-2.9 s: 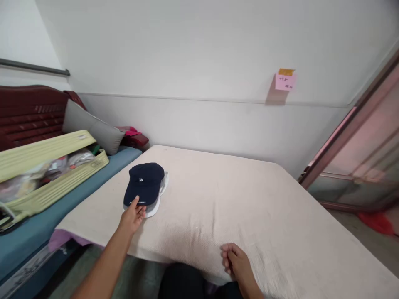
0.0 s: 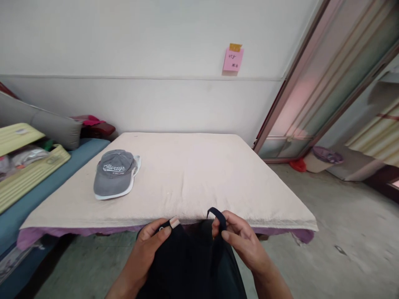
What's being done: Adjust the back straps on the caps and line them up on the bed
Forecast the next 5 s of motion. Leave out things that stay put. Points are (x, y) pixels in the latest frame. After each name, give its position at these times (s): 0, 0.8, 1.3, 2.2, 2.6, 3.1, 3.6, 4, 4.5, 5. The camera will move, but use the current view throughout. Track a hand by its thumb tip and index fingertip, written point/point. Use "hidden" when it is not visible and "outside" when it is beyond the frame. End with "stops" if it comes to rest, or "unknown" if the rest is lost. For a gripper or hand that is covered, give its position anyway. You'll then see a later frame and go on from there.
navy baseball cap: (184, 264) (190, 277) (186, 278) (184, 280) (184, 274) stops
left hand: (171, 228)/(171, 221) (179, 235)/(181, 231) (179, 235)/(179, 236) (179, 238)/(178, 238) (182, 238)/(181, 239) (178, 238)/(177, 237) (178, 239)/(177, 236) (180, 240)/(179, 239) (179, 242)/(180, 243) (181, 242)/(182, 245)
right hand: (221, 231)/(216, 226) (214, 222)/(212, 233) (198, 235)/(200, 249) (193, 241)/(196, 255) (195, 238)/(192, 251) (194, 240)/(196, 254) (192, 239)/(195, 254) (192, 240)/(195, 258) (189, 239)/(194, 254) (190, 244)/(192, 254)

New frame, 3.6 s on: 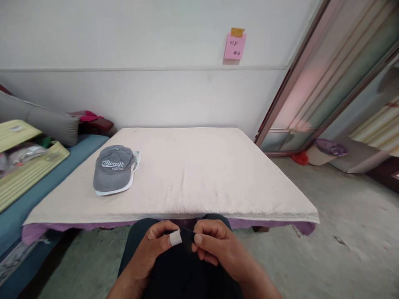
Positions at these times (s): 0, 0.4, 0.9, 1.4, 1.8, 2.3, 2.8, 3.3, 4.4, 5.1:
left hand: (178, 235)/(177, 231) (180, 236)/(179, 234) (179, 238)/(180, 238) (181, 238)/(182, 240) (181, 239)/(183, 242) (183, 238)/(183, 239) (182, 237)/(183, 238) (181, 232)/(182, 237) (180, 225)/(180, 234) (178, 227)/(176, 232)
right hand: (192, 234)/(196, 249) (192, 235)/(196, 253) (189, 235)/(194, 249) (190, 239)/(192, 249) (190, 236)/(194, 245) (188, 235)/(194, 244) (188, 228)/(194, 238) (189, 223)/(186, 230) (185, 236)/(183, 231) (186, 239)/(187, 234)

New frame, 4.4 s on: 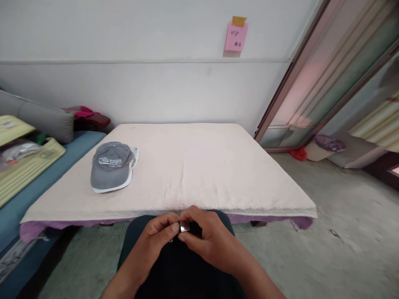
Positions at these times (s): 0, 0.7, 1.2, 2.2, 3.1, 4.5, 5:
navy baseball cap: (180, 267) (178, 272) (180, 272) (184, 264) (185, 225) (236, 146) (235, 147)
left hand: (179, 223)/(179, 233) (177, 226)/(175, 231) (182, 226)/(179, 227) (185, 221)/(182, 222) (165, 196)/(171, 203) unknown
right hand: (184, 235)/(182, 230) (185, 238)/(186, 233) (188, 237)/(183, 231) (186, 234)/(182, 227) (227, 218)/(213, 214) (250, 154)/(249, 155) (236, 174)/(236, 173)

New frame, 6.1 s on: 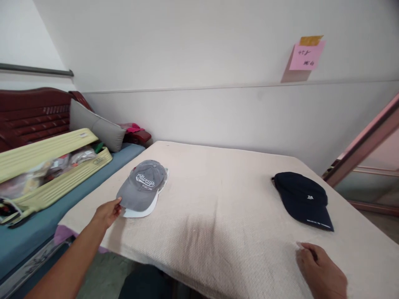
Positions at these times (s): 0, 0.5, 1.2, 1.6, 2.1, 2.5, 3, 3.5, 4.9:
gray "Always" baseball cap: (143, 184) (163, 173) (211, 240) (221, 260) (215, 264) (215, 266) (216, 269) stops
left hand: (121, 196)/(122, 196) (146, 192)/(146, 185) (194, 204)/(198, 203) (203, 254)/(207, 237) (206, 227)/(209, 224) (216, 227)/(218, 234) (218, 227)/(218, 230) (215, 224)/(214, 227) (219, 226)/(217, 232)
right hand: (302, 248)/(301, 245) (278, 228)/(275, 229) (241, 271)/(227, 255) (240, 237)/(240, 232) (241, 216)/(237, 214) (223, 218)/(222, 220) (221, 227)/(223, 227) (234, 212)/(228, 214) (222, 224)/(223, 224)

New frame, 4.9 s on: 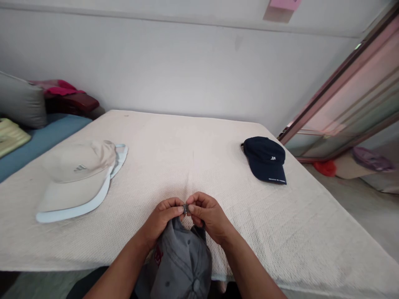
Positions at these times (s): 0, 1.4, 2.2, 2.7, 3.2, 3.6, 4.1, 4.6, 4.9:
gray "Always" baseball cap: (181, 261) (182, 263) (178, 263) (178, 265) (181, 269) (182, 269) stops
left hand: (185, 208)/(183, 215) (185, 211)/(185, 211) (187, 212)/(187, 215) (187, 216)/(185, 216) (192, 219)/(187, 219) (191, 215)/(183, 215) (189, 216)/(186, 217) (188, 224)/(185, 225) (187, 226)/(185, 226)
right hand: (188, 206)/(191, 203) (190, 215)/(188, 216) (190, 204)/(190, 198) (189, 211)/(188, 210) (195, 217)/(190, 216) (193, 214)/(190, 213) (192, 214)/(187, 213) (196, 228)/(188, 221) (193, 230)/(191, 223)

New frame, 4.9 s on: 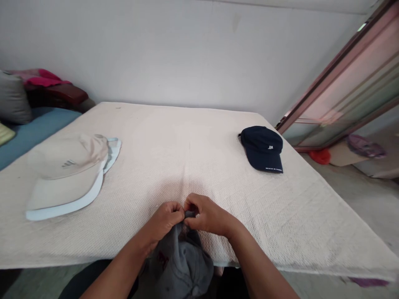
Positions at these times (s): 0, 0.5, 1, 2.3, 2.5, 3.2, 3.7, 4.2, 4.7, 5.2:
gray "Always" baseball cap: (181, 261) (181, 260) (181, 260) (185, 258) (187, 253) (166, 214) (165, 205) (214, 165) (269, 136) (268, 145)
left hand: (184, 218)/(181, 218) (183, 217)/(179, 218) (182, 219)/(179, 219) (182, 208)/(179, 212) (173, 199)/(171, 203) unknown
right hand: (190, 222)/(187, 214) (187, 219)/(186, 212) (186, 222)/(187, 214) (186, 216)/(186, 206) (195, 212)/(194, 212) (203, 186)/(200, 193) (214, 217)/(207, 207) (252, 172)/(249, 171) (289, 146)/(288, 147) (286, 158)/(288, 159)

